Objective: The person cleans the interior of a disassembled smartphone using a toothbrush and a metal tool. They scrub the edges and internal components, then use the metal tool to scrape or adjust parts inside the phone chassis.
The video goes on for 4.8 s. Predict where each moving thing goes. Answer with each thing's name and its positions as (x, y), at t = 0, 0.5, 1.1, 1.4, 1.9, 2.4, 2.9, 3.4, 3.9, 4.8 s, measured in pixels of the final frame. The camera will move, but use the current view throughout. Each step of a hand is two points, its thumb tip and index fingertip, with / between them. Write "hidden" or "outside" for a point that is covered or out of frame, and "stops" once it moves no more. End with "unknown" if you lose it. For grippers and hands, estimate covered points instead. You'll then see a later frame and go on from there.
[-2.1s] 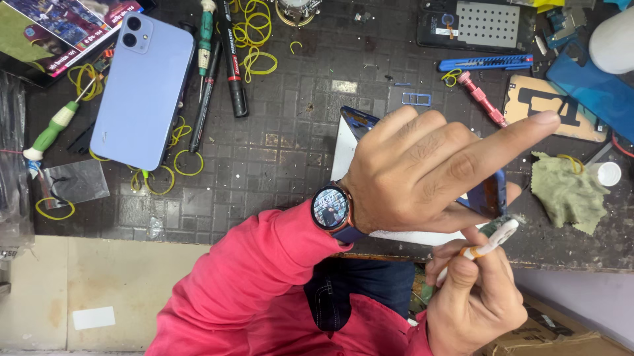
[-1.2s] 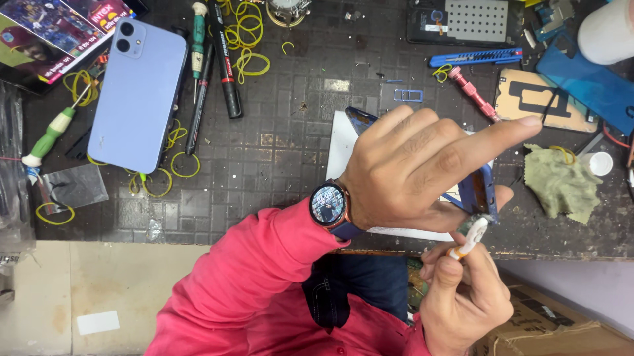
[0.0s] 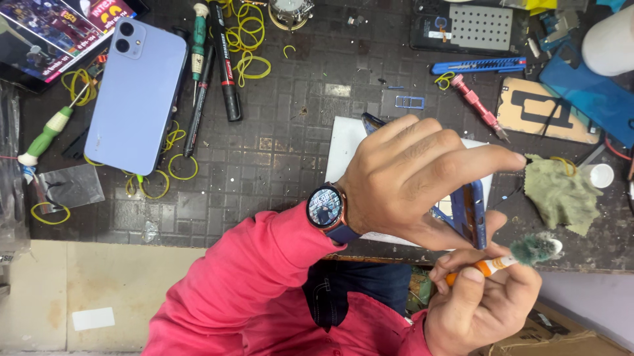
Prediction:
orange and white toothbrush: (489, 267) (495, 267) (496, 265) (498, 266) (496, 266) (490, 273) (474, 265) (474, 267) (475, 265) (480, 268)
left hand: (503, 227)/(509, 151) (508, 228)/(515, 154) (514, 233)/(518, 159) (508, 232)/(515, 160) (504, 258)/(510, 168) (500, 262)/(532, 180) (496, 249)/(520, 181) (508, 247)/(515, 185) (503, 248)/(518, 187) (514, 253)/(551, 132)
right hand: (473, 266)/(501, 256) (480, 264)/(487, 246) (489, 267)/(488, 246) (489, 266)/(490, 246) (487, 267)/(489, 245) (473, 272)/(542, 264) (463, 263)/(508, 246) (461, 263)/(510, 245) (462, 263)/(505, 245) (470, 268)/(513, 243)

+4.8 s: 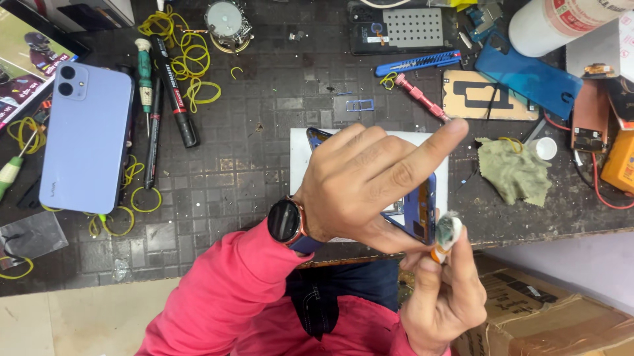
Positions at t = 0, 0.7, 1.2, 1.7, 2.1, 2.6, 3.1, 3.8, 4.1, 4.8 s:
blue disassembled smartphone chassis: (372, 186) (355, 167) (360, 163) (361, 164) (361, 164) (359, 165) (361, 168) (356, 168) stops
orange and white toothbrush: (438, 254) (425, 234) (426, 233) (422, 231) (423, 229) (419, 227) (416, 225) (418, 225) (420, 225) (415, 223)
left hand: (451, 237)/(452, 122) (441, 201)/(445, 94) (439, 198)/(436, 87) (438, 202)/(441, 92) (436, 196)/(442, 89) (427, 188)/(437, 94) (431, 194)/(439, 99) (420, 204)/(432, 102) (435, 196)/(434, 97) (425, 184)/(434, 97)
right hand: (429, 256)/(462, 226) (422, 235)/(438, 200) (421, 235)/(446, 200) (418, 233)/(442, 198) (418, 230)/(444, 197) (414, 226)/(441, 196) (409, 223)/(440, 194) (412, 221)/(441, 196) (408, 224)/(445, 201) (405, 223)/(435, 197)

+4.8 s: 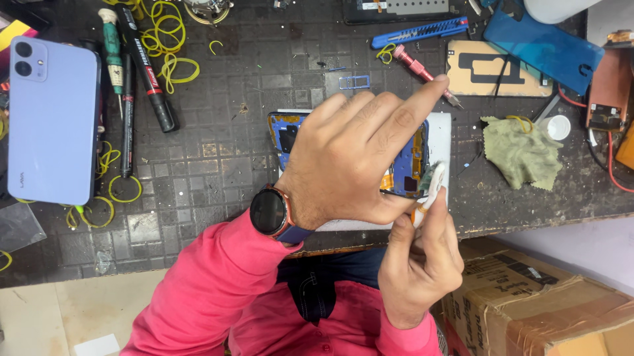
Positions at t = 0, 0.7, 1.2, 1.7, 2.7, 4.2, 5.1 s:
orange and white toothbrush: (417, 215) (411, 221) (420, 214) (432, 234) (436, 227) (424, 214) (422, 216)
left hand: (428, 174)/(439, 73) (424, 187)/(437, 87) (429, 185)/(439, 86) (438, 194)/(444, 83) (449, 200)/(444, 87) (441, 182)/(447, 87) (421, 167)/(438, 95)
right hand: (406, 214)/(440, 187) (398, 220)/(436, 189) (405, 224)/(438, 189) (453, 232)/(435, 206) (480, 199)/(467, 181) (431, 187)/(456, 183) (429, 186)/(452, 185)

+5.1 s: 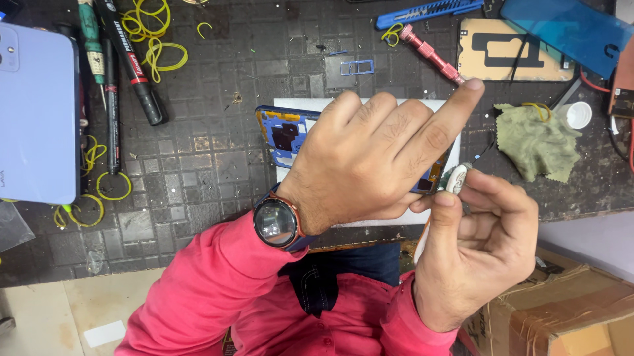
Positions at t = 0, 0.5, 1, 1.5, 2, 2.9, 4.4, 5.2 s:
orange and white toothbrush: (435, 216) (435, 215) (427, 216) (421, 213) (421, 208) (428, 214) stops
left hand: (436, 162)/(461, 81) (427, 152)/(459, 83) (431, 159)/(455, 83) (441, 165)/(457, 77) (434, 172)/(451, 74) (454, 186)/(456, 82) (443, 186)/(453, 86) (442, 194)/(459, 82)
right hand: (444, 183)/(470, 182) (445, 183)/(470, 181) (440, 186)/(462, 187) (437, 186)/(446, 188) (437, 183)/(441, 179) (456, 192)/(453, 184) (453, 194)/(451, 190) (450, 192)/(448, 186)

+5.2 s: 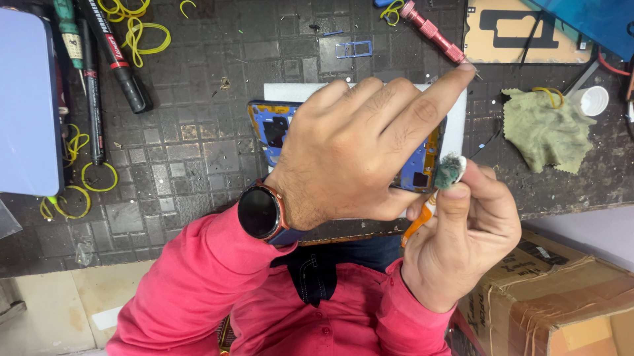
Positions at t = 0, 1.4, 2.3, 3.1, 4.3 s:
blue disassembled smartphone chassis: (346, 145) (354, 155) (355, 159) (352, 159) (359, 158)
orange and white toothbrush: (430, 205) (430, 210) (429, 211) (429, 214) (435, 220)
left hand: (444, 185)/(465, 60) (446, 190)/(460, 69) (443, 196)/(458, 82) (437, 189)/(457, 84) (443, 191)/(466, 97)
right hand: (453, 183)/(451, 176) (460, 195)/(462, 192) (449, 203)/(460, 197) (442, 198)/(453, 199) (460, 209)/(465, 203)

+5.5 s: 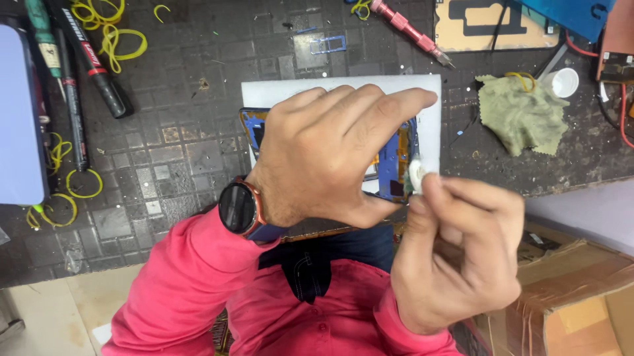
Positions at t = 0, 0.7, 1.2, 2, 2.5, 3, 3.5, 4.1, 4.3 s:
orange and white toothbrush: (424, 222) (426, 229) (450, 240) (436, 230) (433, 221) (434, 221) (436, 219) (429, 217) (430, 217)
left hand: (402, 188)/(419, 99) (405, 177)/(420, 97) (413, 186)/(420, 102) (411, 186)/(415, 100) (419, 184)/(414, 92) (421, 186)/(411, 93) (417, 175)/(412, 90) (428, 181)/(416, 86) (427, 180)/(411, 92)
right hand: (419, 200)/(434, 196) (424, 193)/(433, 188) (448, 206)/(460, 209) (435, 201)/(462, 194) (426, 206)/(440, 193) stops

